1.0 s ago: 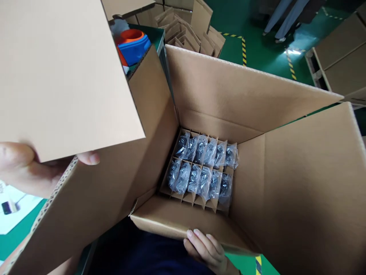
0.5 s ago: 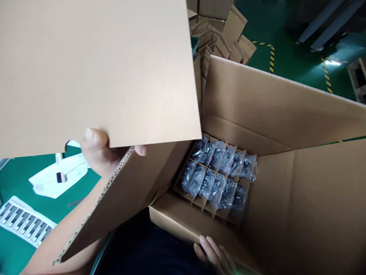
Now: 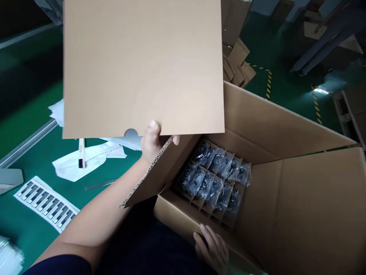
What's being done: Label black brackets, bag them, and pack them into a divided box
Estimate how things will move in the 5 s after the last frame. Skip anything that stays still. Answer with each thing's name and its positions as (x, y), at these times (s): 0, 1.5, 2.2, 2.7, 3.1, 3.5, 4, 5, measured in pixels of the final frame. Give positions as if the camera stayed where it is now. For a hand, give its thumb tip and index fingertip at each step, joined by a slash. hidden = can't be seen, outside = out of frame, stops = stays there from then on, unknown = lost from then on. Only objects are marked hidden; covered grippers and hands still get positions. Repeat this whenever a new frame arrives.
notched cardboard sheet: (144, 65) hidden hidden (214, 262) (223, 222) (215, 202) (211, 191) (211, 184)
large open cardboard box: (223, 180) (234, 211) (233, 206) (233, 211) (242, 196) (242, 190) (239, 193) (239, 184)
left hand: (151, 118)/(174, 145) (190, 268)/(203, 248) (195, 249)/(214, 232) (205, 260)/(225, 248) (201, 236)/(213, 218) (204, 227)/(199, 208) (209, 223)/(198, 210) (206, 219)/(195, 210)
right hand: (199, 242)/(193, 233) (313, 234)/(318, 224) (325, 234)/outside unknown

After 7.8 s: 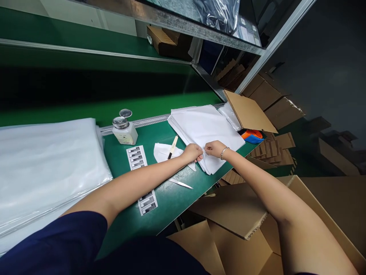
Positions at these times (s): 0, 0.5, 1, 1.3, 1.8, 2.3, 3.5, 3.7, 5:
white foam sheet: (206, 133) (206, 133) (206, 133) (204, 131) (310, 223) (267, 264) (242, 250) (242, 246) (248, 256)
large open cardboard box: (246, 233) (246, 233) (246, 233) (246, 233) (246, 233) (246, 265) (247, 264) (246, 261) (254, 258)
left hand: (202, 153)/(203, 155) (203, 152)/(203, 155) (203, 151)/(201, 155) (203, 152)/(200, 154) (206, 157)/(207, 160) (243, 235)/(257, 225) (236, 224)/(257, 223) (237, 224)/(259, 225) (239, 226)/(259, 225)
right hand: (207, 151)/(205, 153) (208, 151)/(205, 153) (208, 151)/(205, 152) (213, 143)/(210, 144) outside (224, 252)/(226, 249) (219, 202)/(218, 196) (212, 210)/(209, 199) (226, 207)/(229, 196)

